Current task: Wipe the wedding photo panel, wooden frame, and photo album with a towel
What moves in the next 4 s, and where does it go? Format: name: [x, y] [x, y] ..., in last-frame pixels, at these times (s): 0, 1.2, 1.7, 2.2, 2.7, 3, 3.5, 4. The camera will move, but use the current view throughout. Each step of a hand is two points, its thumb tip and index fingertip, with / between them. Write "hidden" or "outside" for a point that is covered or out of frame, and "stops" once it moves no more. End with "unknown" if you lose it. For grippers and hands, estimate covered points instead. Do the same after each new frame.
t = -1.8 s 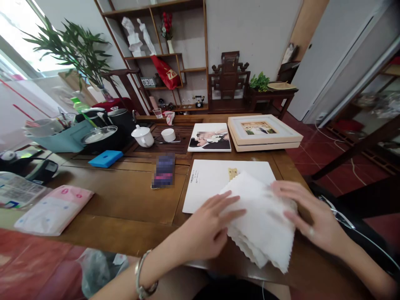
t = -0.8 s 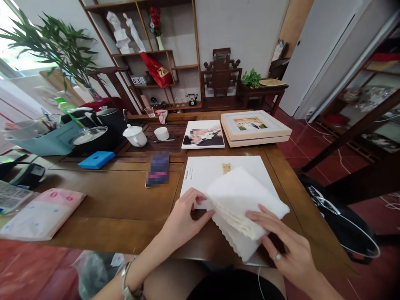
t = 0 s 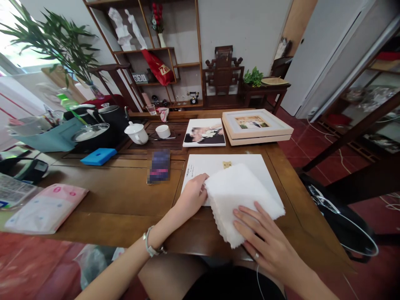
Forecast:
white towel: [242, 200] [197, 212] [173, 214] [155, 213] [133, 216] [134, 210] stops
large dark wedding photo panel with white back: [225, 179] [225, 179] [225, 179] [225, 179] [225, 179] [225, 174] [220, 184] [210, 93]
wooden frame with wedding photo: [254, 122] [254, 122] [254, 122] [254, 122] [254, 122] [254, 122] [254, 122] [218, 144]
left hand: [204, 191]/[209, 187] [177, 203]/[170, 184] [148, 193]/[144, 193] [140, 197]/[128, 180] [158, 180]/[158, 165] [193, 169]/[186, 164] [179, 170]/[177, 174] [186, 149]/[173, 135]
right hand: [248, 235]/[232, 225] [214, 195]/[215, 170] [182, 180]/[190, 184] [181, 175]/[184, 170] [263, 174]/[266, 165] [252, 179]/[259, 166] [243, 217]/[228, 196] [255, 134]/[255, 119]

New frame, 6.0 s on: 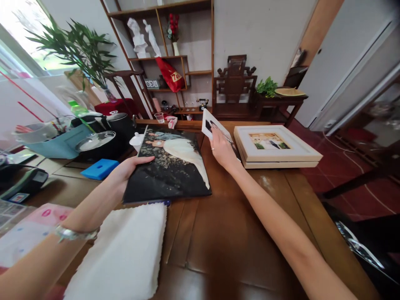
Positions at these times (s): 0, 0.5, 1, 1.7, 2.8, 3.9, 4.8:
large dark wedding photo panel with white back: hidden hidden [202, 155] [199, 166] [214, 165] [220, 166] [220, 166]
small white wedding portrait album: [214, 128] [215, 121] [217, 130] [217, 146] stops
wooden frame with wedding photo: [231, 210] [271, 140] [271, 140] [271, 140] [271, 140] [276, 138] [253, 236]
right hand: [213, 138]/[210, 126] [219, 132]/[217, 121] [214, 140]/[212, 130] [201, 162]/[199, 151] [198, 165]/[199, 151] [299, 144]/[304, 140] [303, 244]/[315, 256]

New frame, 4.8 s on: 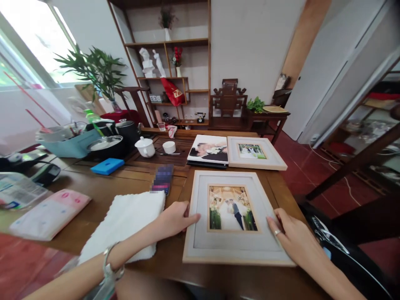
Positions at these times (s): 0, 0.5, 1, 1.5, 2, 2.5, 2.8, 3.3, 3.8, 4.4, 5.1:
white towel: [126, 225] [126, 225] [131, 231] [173, 207] [195, 196] [194, 193] [195, 204] [199, 206] [187, 194] [198, 195] [204, 196]
left hand: [200, 213]/[186, 218] [180, 206]/[177, 206] [134, 216]/[123, 207] [159, 180]/[150, 162] [189, 184]/[181, 166] [184, 191]/[187, 181] [181, 205]/[194, 196] [182, 210]/[193, 202] [175, 182]/[176, 180] [179, 188]/[182, 186] [198, 211]/[209, 203]
right hand: [270, 218]/[279, 226] [263, 215]/[268, 211] [256, 196]/[255, 183] [256, 197]/[251, 191] [257, 199]/[251, 197] stops

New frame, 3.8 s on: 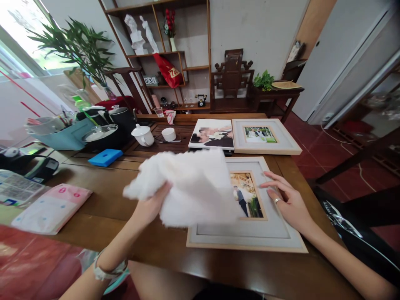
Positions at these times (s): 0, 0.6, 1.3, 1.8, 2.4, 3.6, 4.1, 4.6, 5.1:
white towel: [189, 187] [202, 186] [209, 188] [211, 185] [206, 190] [202, 184] [193, 190] [193, 209] [203, 182]
left hand: [175, 174]/[177, 171] [181, 179]/[184, 177] [203, 205]/[214, 195] [200, 196]/[216, 179] [190, 191]/[200, 179] [186, 200]/[211, 180] [189, 212]/[210, 182] [189, 230]/[212, 198] [210, 209]/[224, 177]

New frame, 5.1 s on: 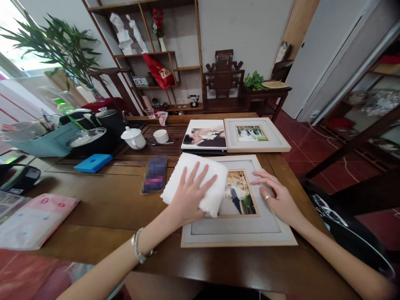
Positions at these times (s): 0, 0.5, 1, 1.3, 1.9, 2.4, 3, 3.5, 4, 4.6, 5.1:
white towel: [196, 183] [201, 173] [210, 191] [220, 175] [237, 173] [224, 200] [187, 199] [197, 189] [202, 182] [227, 219] [222, 222]
left hand: [204, 210]/[217, 177] [211, 192]/[220, 164] [219, 218]/[228, 181] [231, 195]/[237, 166] [250, 189]/[251, 161] [222, 229]/[242, 198] [184, 217]/[194, 184] [216, 213]/[216, 178] [213, 206]/[223, 177] [240, 257]/[253, 209] [215, 259]/[249, 225]
right hand: [260, 189]/[252, 186] [260, 190]/[248, 184] [259, 190]/[250, 185] [260, 190]/[251, 184] [264, 193]/[261, 185] [263, 191]/[259, 187] [262, 189]/[257, 186] stops

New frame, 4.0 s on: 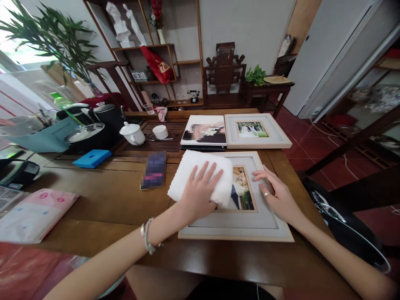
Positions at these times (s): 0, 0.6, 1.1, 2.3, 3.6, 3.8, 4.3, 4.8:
white towel: [201, 178] [226, 214] [222, 217] [222, 199] [207, 181] [208, 206] [185, 176] [191, 167]
left hand: [212, 202]/[222, 173] [238, 252]/[252, 205] [214, 253]/[248, 221] [241, 229]/[243, 188] [220, 205]/[226, 171] [219, 235]/[228, 194] [183, 196]/[199, 168] [185, 178]/[202, 163]
right hand: [261, 187]/[256, 183] [260, 186]/[256, 183] [261, 186]/[255, 182] [260, 185]/[255, 181] [260, 186]/[248, 178] [260, 186]/[246, 178] [261, 189]/[246, 181] [261, 189]/[246, 181]

